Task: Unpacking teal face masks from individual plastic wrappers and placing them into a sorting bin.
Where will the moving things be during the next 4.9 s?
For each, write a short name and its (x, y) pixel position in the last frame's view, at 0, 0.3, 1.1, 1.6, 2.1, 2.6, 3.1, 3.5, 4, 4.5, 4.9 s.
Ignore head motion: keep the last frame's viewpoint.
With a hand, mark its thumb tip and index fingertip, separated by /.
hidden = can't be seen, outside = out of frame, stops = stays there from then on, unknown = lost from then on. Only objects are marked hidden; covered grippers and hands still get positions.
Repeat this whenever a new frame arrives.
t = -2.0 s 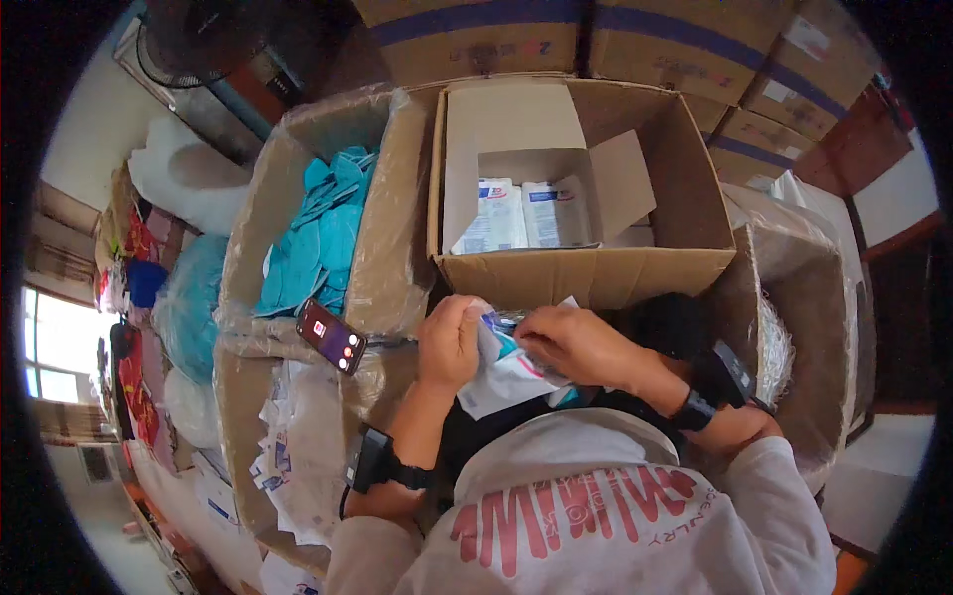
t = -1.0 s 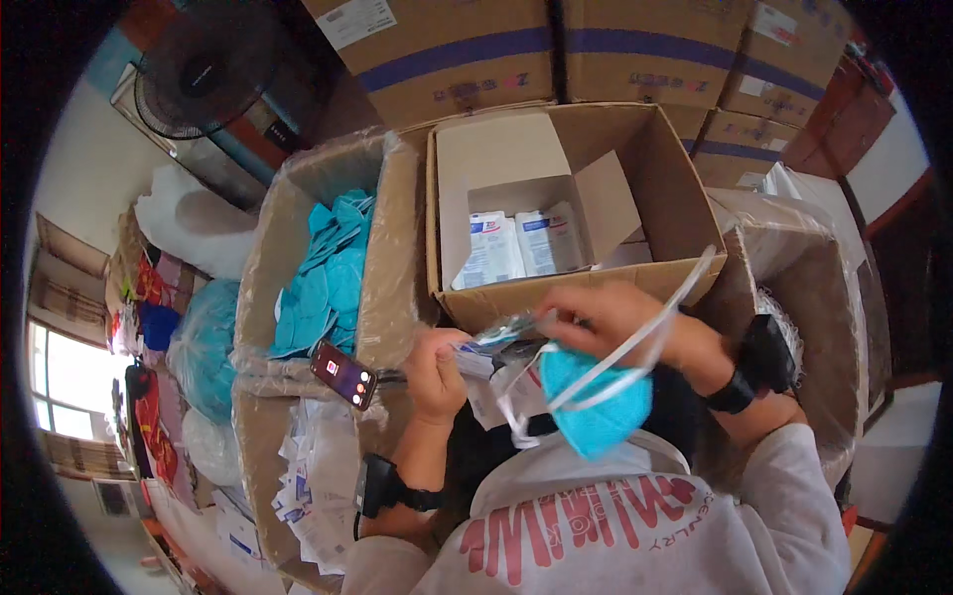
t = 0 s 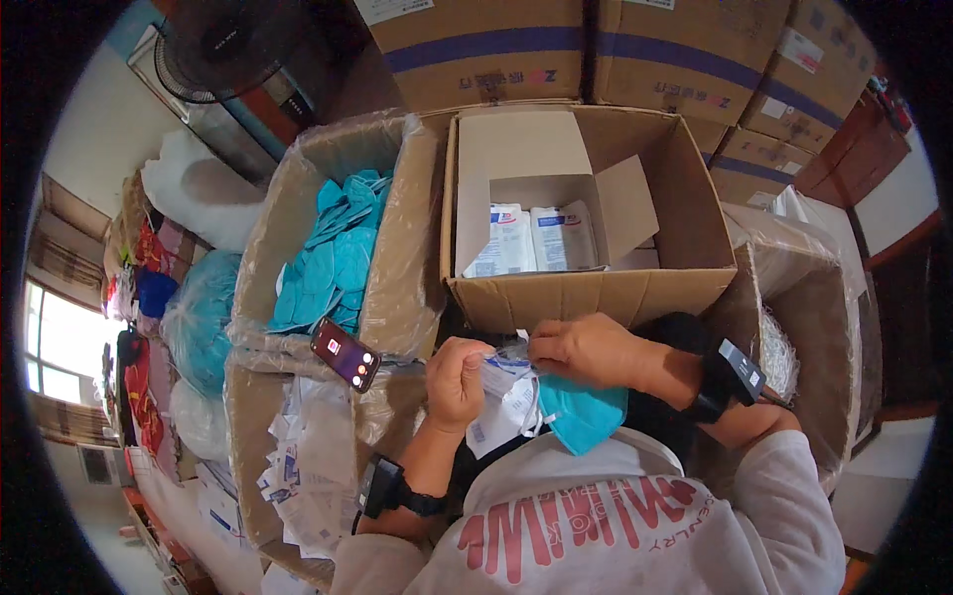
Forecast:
white plastic mask wrapper: (503, 402) (500, 405) (501, 410) (234, 440) (302, 418) hidden hidden hidden hidden hidden hidden
teal face mask: (581, 411) (572, 422) (573, 421) (741, 297) (666, 328) (667, 321) (586, 340) (583, 357) (574, 374) (552, 375) (527, 377)
teal face mask: hidden hidden (518, 355) (693, 211) (608, 249) (521, 294) (574, 342) (576, 362) (567, 376) (547, 376) (522, 379)
white elastic mask straps: hidden hidden hidden (655, 239) (620, 319) (607, 332) (606, 288) (597, 322) (586, 354) (571, 357) (558, 359)
left hand: (479, 350)/(485, 350) (484, 351)/(488, 350) (477, 342)/(482, 344) (215, 467)/(214, 466) (297, 430)/(309, 450) (514, 303)/(511, 287) (523, 322)/(554, 314) (559, 349)/(566, 336) (560, 375)/(556, 368) (553, 328)/(547, 315) (531, 293)/(527, 300)
right hand: (544, 371)/(541, 360) (541, 377)/(538, 366) (548, 355)/(540, 340) (732, 261)/(718, 250) (668, 262)/(657, 268) (684, 305)/(666, 312) (623, 344)/(610, 331) (617, 366)/(607, 353) (607, 385)/(609, 344) (568, 368)/(565, 357) (582, 377)/(570, 379)

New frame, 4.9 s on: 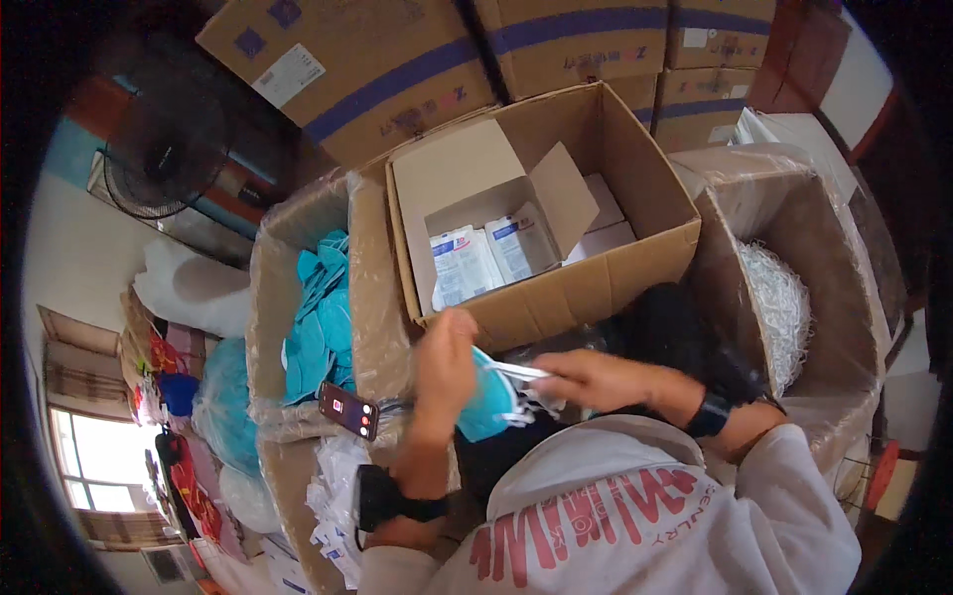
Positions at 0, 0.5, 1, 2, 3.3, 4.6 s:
teal face mask: (488, 399) (492, 482) (486, 505) (510, 444) (399, 353) (496, 497)
teal face mask: (484, 402) (488, 485) (482, 508) (505, 447) (394, 355) (491, 499)
white elastic mask straps: (515, 375) (551, 393) (537, 453) (494, 371) (487, 375) (534, 416)
left hand: (471, 320)/(474, 326) (559, 439)/(564, 425) (548, 468)/(552, 469) (502, 380)/(506, 400) (362, 260)/(381, 276) (542, 444)/(550, 457)
right hand: (539, 387)/(535, 389) (566, 361)/(571, 380) (566, 470)/(567, 465) (708, 363)/(715, 392) (560, 391)/(551, 415) (549, 458)/(550, 454)

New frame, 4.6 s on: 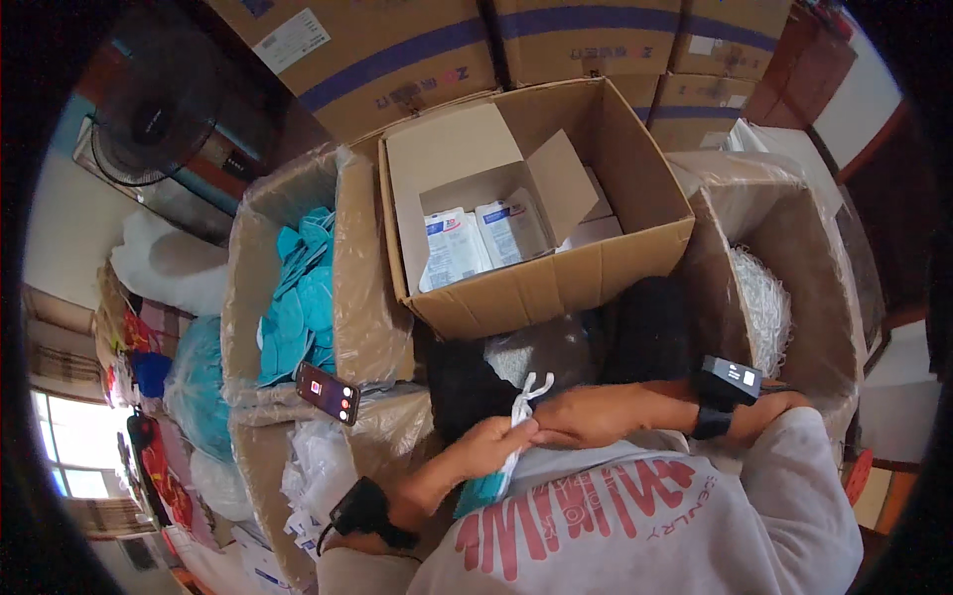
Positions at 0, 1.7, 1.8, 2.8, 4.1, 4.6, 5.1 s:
teal face mask: (485, 485) (461, 442) (458, 440) (452, 402) (469, 258) (485, 261) (459, 266)
teal face mask: (481, 488) (456, 444) (453, 442) (448, 405) (464, 261) (479, 266) (436, 275)
white elastic mask straps: (526, 402) (492, 345) (493, 349) (473, 384) (525, 333) (524, 332) (439, 330)
left hand: (532, 431)/(539, 445) (509, 376)/(492, 375) (507, 372)/(487, 373) (460, 319)/(464, 312) (424, 162)/(444, 194) (399, 172)/(430, 205) (449, 184)/(473, 212)
right hand: (543, 444)/(542, 440) (571, 342)/(565, 337) (565, 339)/(559, 328) (482, 420)/(464, 382) (539, 469)/(540, 449) (514, 268)/(499, 279) (441, 337)/(451, 330)

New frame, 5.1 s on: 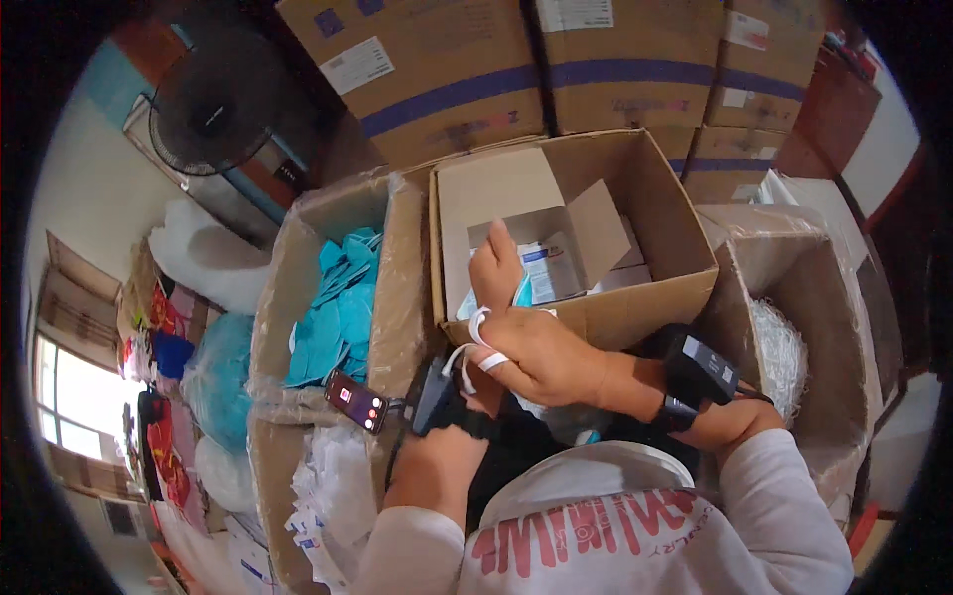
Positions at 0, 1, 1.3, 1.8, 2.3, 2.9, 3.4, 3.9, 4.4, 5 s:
teal face mask: (499, 297) (488, 335) hidden hidden hidden hidden hidden hidden hidden hidden
teal face mask: (476, 303) (483, 337) hidden hidden hidden hidden hidden hidden hidden hidden
white elastic mask straps: (479, 350) (729, 330) (757, 326) hidden hidden hidden hidden hidden hidden hidden
white plastic mask wrapper: hidden hidden hidden (495, 285) (495, 285) (484, 285) (490, 265) (577, 297) (578, 379) (546, 446)
left hand: (497, 222)/(515, 250) (448, 271)/(451, 285) (297, 217)/(284, 221) (458, 299)/(505, 297) (444, 294)/(491, 273) (467, 305)/(503, 267) (493, 308)/(501, 303) (544, 271)/(552, 258) (576, 342)/(573, 332) (568, 387)/(568, 399)
right hand: (481, 356)/(490, 352) (783, 352)/(788, 355) (750, 326)/(751, 319) (532, 293)/(533, 286) (507, 315)/(514, 314) (500, 312)/(513, 301) (506, 271)/(512, 270) (617, 338)/(608, 325) (621, 345)/(612, 336) (593, 404)/(595, 393)

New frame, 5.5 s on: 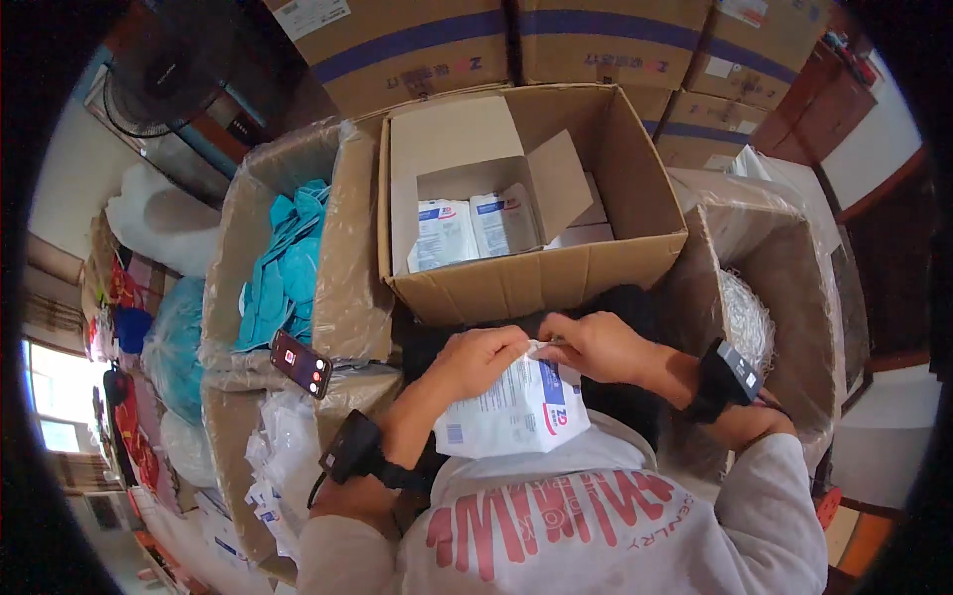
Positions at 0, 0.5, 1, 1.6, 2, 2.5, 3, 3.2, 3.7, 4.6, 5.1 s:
white plastic mask wrapper: (511, 408) (492, 418) (530, 435) (509, 409) (487, 365) (512, 401) (519, 395) (520, 401) (516, 416) (461, 407) (506, 390)
teal face mask: hidden hidden hidden hidden (486, 347) (502, 395) (501, 389) (506, 394) (502, 396) (464, 377) (482, 362)
left hand: (522, 346)/(522, 349) (498, 350)/(495, 359) (517, 365)/(527, 373) (504, 343)/(500, 348) (466, 298)/(466, 309) (498, 333)/(492, 334) (490, 349)/(490, 346) (507, 359)/(507, 349) (494, 351)/(493, 350) (455, 344)/(460, 348) (454, 316)/(454, 314)
right hand: (547, 355)/(560, 348) (513, 370)/(531, 357) (532, 409)/(542, 396) (528, 379)/(541, 370) (530, 408)/(542, 395) (509, 359)/(522, 353) (525, 348)/(522, 343) (529, 357)/(535, 353) (515, 377)/(525, 372) (497, 446)/(510, 435) (498, 357)/(509, 351)

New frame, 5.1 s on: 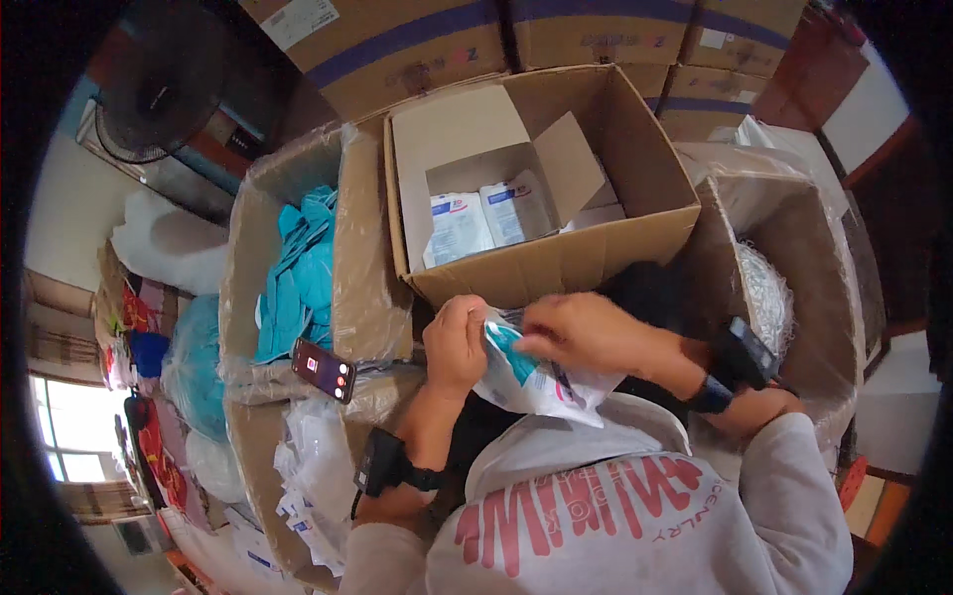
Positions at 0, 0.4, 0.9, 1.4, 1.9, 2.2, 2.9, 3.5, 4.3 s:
white plastic mask wrapper: (539, 378) (514, 361) (517, 373) (489, 378) (489, 379) (486, 379) (492, 395) (253, 471) (302, 446)
teal face mask: (512, 351) (618, 163) (586, 363) (557, 383) (558, 386) (552, 389) (546, 397) (714, 214) (602, 320)
teal face mask: hidden (504, 347) (502, 349) (500, 351) (498, 354) hidden hidden (660, 126) (526, 249)
left hand: (480, 306)/(479, 305) (438, 309)/(441, 307) (455, 323)/(454, 321) (443, 328)/(444, 329) (429, 325)/(431, 326) (428, 321)/(431, 323) (446, 339)/(447, 338) (225, 499)/(220, 499) (423, 367)/(448, 344)
right hand: (529, 344)/(538, 337) (665, 169)/(646, 159) (536, 319)/(541, 306) (507, 345)/(496, 331) (508, 353)/(499, 335) (506, 351)/(492, 331) (506, 367)/(488, 351) (696, 155)/(679, 152) (579, 249)/(566, 253)

